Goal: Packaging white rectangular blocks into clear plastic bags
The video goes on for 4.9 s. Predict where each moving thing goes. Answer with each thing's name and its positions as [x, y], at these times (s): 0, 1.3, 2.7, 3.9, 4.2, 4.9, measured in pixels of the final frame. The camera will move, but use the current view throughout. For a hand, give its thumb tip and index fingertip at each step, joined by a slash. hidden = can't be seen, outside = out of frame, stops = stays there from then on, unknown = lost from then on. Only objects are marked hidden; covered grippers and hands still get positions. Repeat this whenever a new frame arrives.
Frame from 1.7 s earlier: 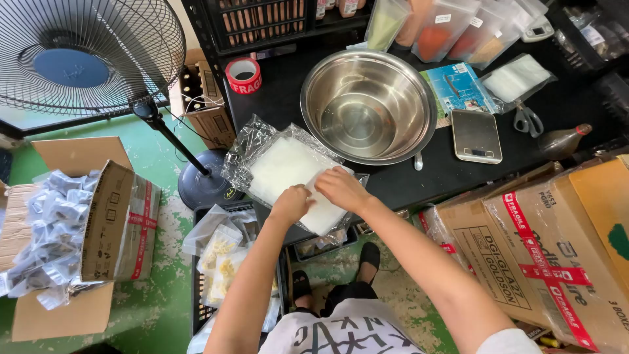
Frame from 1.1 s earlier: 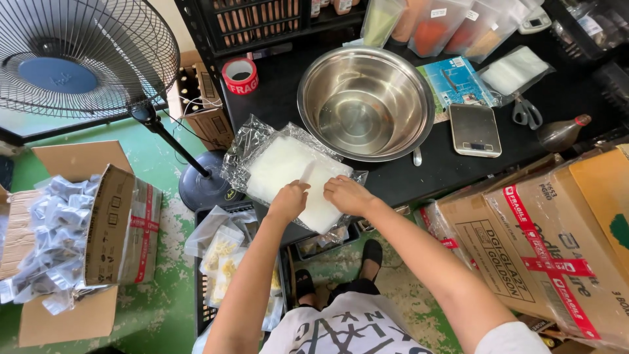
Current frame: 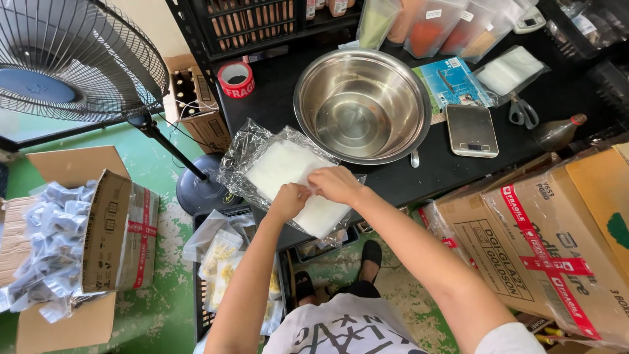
small bunch of translucent white plastic bags: [314, 206] [309, 192] [248, 138] [259, 124] stops
stack of translucent white plastic bags: [324, 212] [319, 207] [314, 199] [338, 214] [339, 221] [344, 213]
left hand: [309, 194]/[310, 195] [289, 188]/[300, 157] [221, 142]/[237, 118] [341, 212]/[325, 196] [337, 216]/[327, 202] [329, 213]/[319, 203]
right hand: [317, 194]/[317, 186] [327, 197]/[337, 192] [317, 213]/[320, 192] [345, 213]/[352, 200] [351, 212]/[350, 206] [338, 227]/[339, 221]

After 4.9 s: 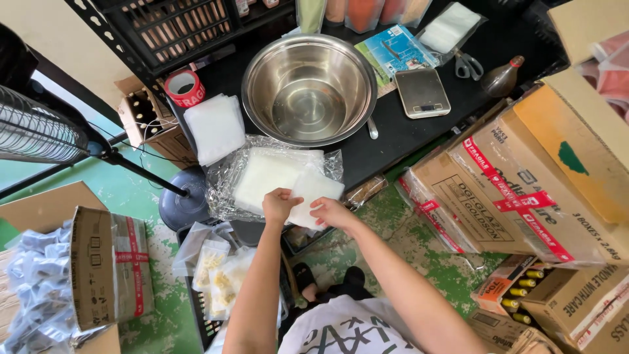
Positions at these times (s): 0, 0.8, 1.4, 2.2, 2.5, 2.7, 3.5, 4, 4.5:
small bunch of translucent white plastic bags: hidden hidden hidden hidden [284, 203] [283, 203] [283, 194] [285, 194] [272, 191]
left hand: [302, 201]/[291, 194] [303, 206]/[298, 203] [289, 203]/[298, 191] [299, 199]/[298, 198] [283, 193]/[281, 196] [282, 199]/[294, 190] [291, 200]/[287, 199] [307, 215]/[298, 195] [270, 204]/[270, 184]
right hand: [310, 212]/[312, 207] [293, 198]/[295, 198] [300, 200]/[313, 175] [303, 202]/[315, 193] [314, 206]/[321, 191] [310, 207]/[312, 196] [308, 201]/[322, 191] [297, 194]/[296, 192] [302, 197]/[315, 177]

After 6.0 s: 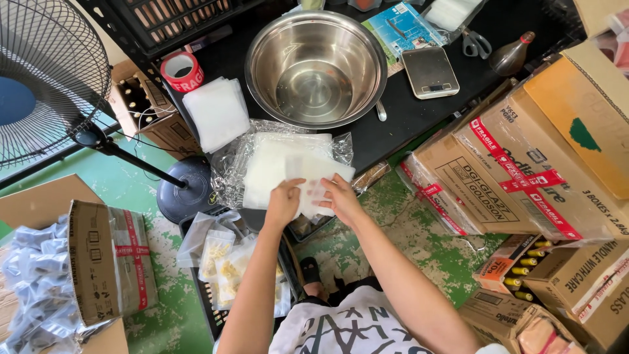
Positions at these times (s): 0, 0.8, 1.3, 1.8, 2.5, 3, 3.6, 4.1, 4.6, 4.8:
small bunch of translucent white plastic bags: [298, 182] [294, 181] [294, 183] [288, 181] [286, 182] [286, 184] [231, 141] [223, 108] [220, 117] [220, 117]
left hand: [295, 189]/[304, 180] [296, 191]/[301, 181] [300, 187]/[301, 185] [292, 189]/[299, 179] [279, 191]/[287, 175] [300, 191]/[293, 183] [246, 153]/[211, 122] [245, 140]/[248, 123] [322, 198]/[312, 173] [323, 198]/[308, 170]
right hand: [320, 178]/[322, 179] [314, 175]/[325, 164] [307, 190]/[322, 166] [319, 189]/[326, 175] [320, 184]/[322, 182] [310, 188]/[312, 189] [308, 186]/[310, 177] [319, 186]/[317, 177] [317, 180]/[318, 181] [314, 182]/[314, 185]

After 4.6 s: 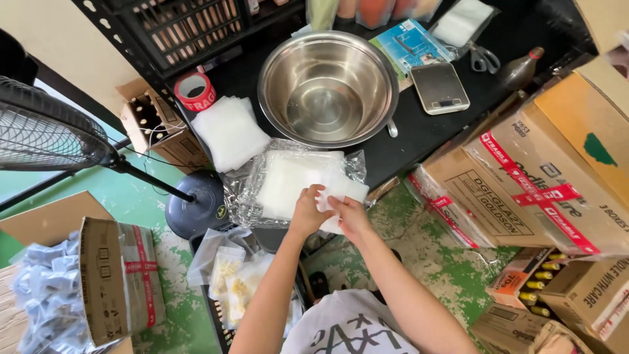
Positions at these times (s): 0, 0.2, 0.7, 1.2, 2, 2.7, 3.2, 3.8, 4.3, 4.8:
small bunch of translucent white plastic bags: hidden hidden [318, 206] [300, 200] [318, 202] [314, 208] [310, 208] [314, 207] [313, 206] [308, 205]
stack of translucent white plastic bags: [340, 200] [340, 202] [343, 198] [328, 205] [343, 208] stops
left hand: [334, 216]/[323, 190] [335, 216]/[320, 188] [330, 218]/[320, 202] [298, 209]/[286, 182] [331, 216]/[320, 199] [316, 202]/[310, 215] [309, 213]/[318, 201] [316, 210]/[322, 200] [331, 217]/[318, 202] [315, 211]/[316, 209]
right hand: [328, 197]/[329, 197] [325, 199]/[325, 202] [328, 199]/[322, 201] [329, 209]/[346, 185] [330, 206]/[332, 194] [336, 205]/[334, 198] [331, 205]/[332, 202] [337, 210]/[349, 182] [336, 208]/[345, 183] [340, 205]/[339, 191]

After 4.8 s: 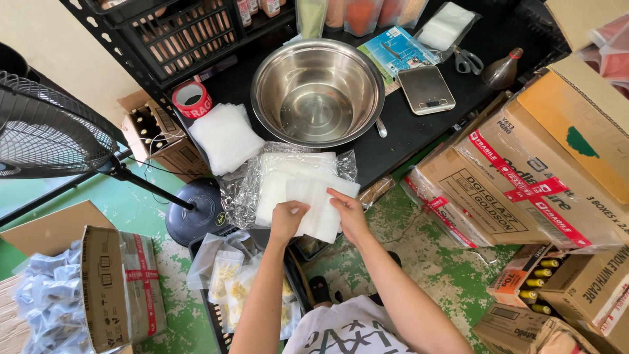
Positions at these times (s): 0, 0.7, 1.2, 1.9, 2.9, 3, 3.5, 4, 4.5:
left hand: [306, 206]/[307, 205] [325, 216]/[309, 204] [304, 205]/[303, 207] [313, 209]/[309, 202] [312, 209]/[309, 204] [305, 206]/[303, 203] [324, 213]/[311, 200] [297, 209]/[301, 178] [327, 218]/[310, 209]
right hand: [330, 199]/[328, 186] [324, 201]/[328, 192] [326, 200]/[330, 192] [326, 203]/[326, 192] [326, 202]/[341, 174] stops

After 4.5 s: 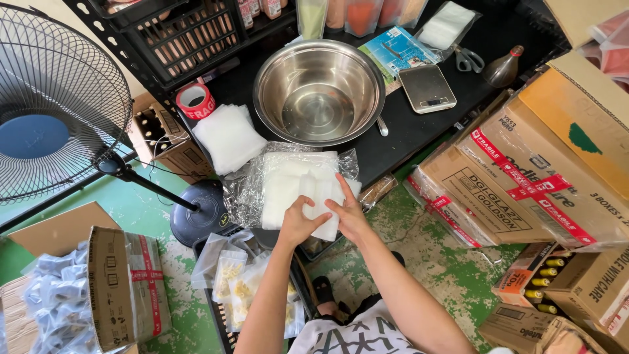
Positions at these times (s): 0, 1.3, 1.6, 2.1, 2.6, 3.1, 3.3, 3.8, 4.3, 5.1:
small bunch of translucent white plastic bags: [306, 200] [310, 203] [289, 195] [188, 99] [230, 135] stops
stack of translucent white plastic bags: [331, 205] [335, 202] [327, 202] [314, 202] [328, 198] stops
left hand: [330, 217]/[313, 209] [321, 208]/[314, 209] [295, 202]/[283, 179] [211, 133]/[214, 120] [322, 191]/[309, 179] [312, 197]/[307, 199] [298, 185]/[302, 189] [310, 196]/[311, 194] [329, 203]/[315, 197] [311, 201]/[319, 192]
right hand: [326, 200]/[340, 173] [327, 200]/[337, 189] [335, 203]/[345, 194] [331, 202]/[342, 193] [330, 188]/[340, 182] [330, 198]/[323, 174] [327, 203]/[322, 183] [331, 204]/[336, 174] [328, 193]/[326, 182] [330, 193]/[325, 187]

